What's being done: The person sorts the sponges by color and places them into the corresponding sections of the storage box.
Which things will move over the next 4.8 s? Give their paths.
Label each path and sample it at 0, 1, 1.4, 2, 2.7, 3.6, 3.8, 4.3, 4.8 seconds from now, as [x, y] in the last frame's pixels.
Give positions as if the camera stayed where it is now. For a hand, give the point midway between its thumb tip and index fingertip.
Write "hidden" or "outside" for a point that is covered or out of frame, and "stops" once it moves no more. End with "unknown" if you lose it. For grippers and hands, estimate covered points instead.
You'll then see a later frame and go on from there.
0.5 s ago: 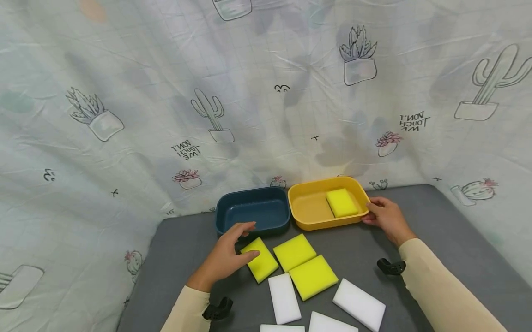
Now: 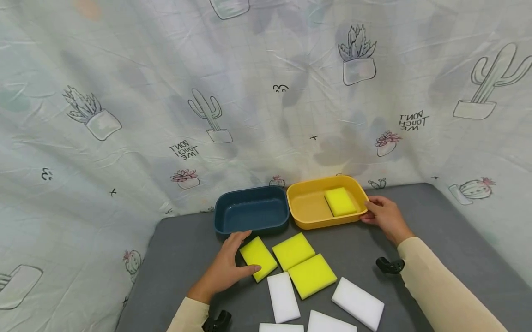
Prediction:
yellow sponge: [258, 258] [261, 257] [260, 254] [266, 251] [278, 236] [300, 199] [301, 198] [305, 197] [312, 197]
left hand: [253, 250] [258, 259] [256, 256] [261, 253] [273, 235] [293, 200] [295, 199] [300, 197] [308, 197]

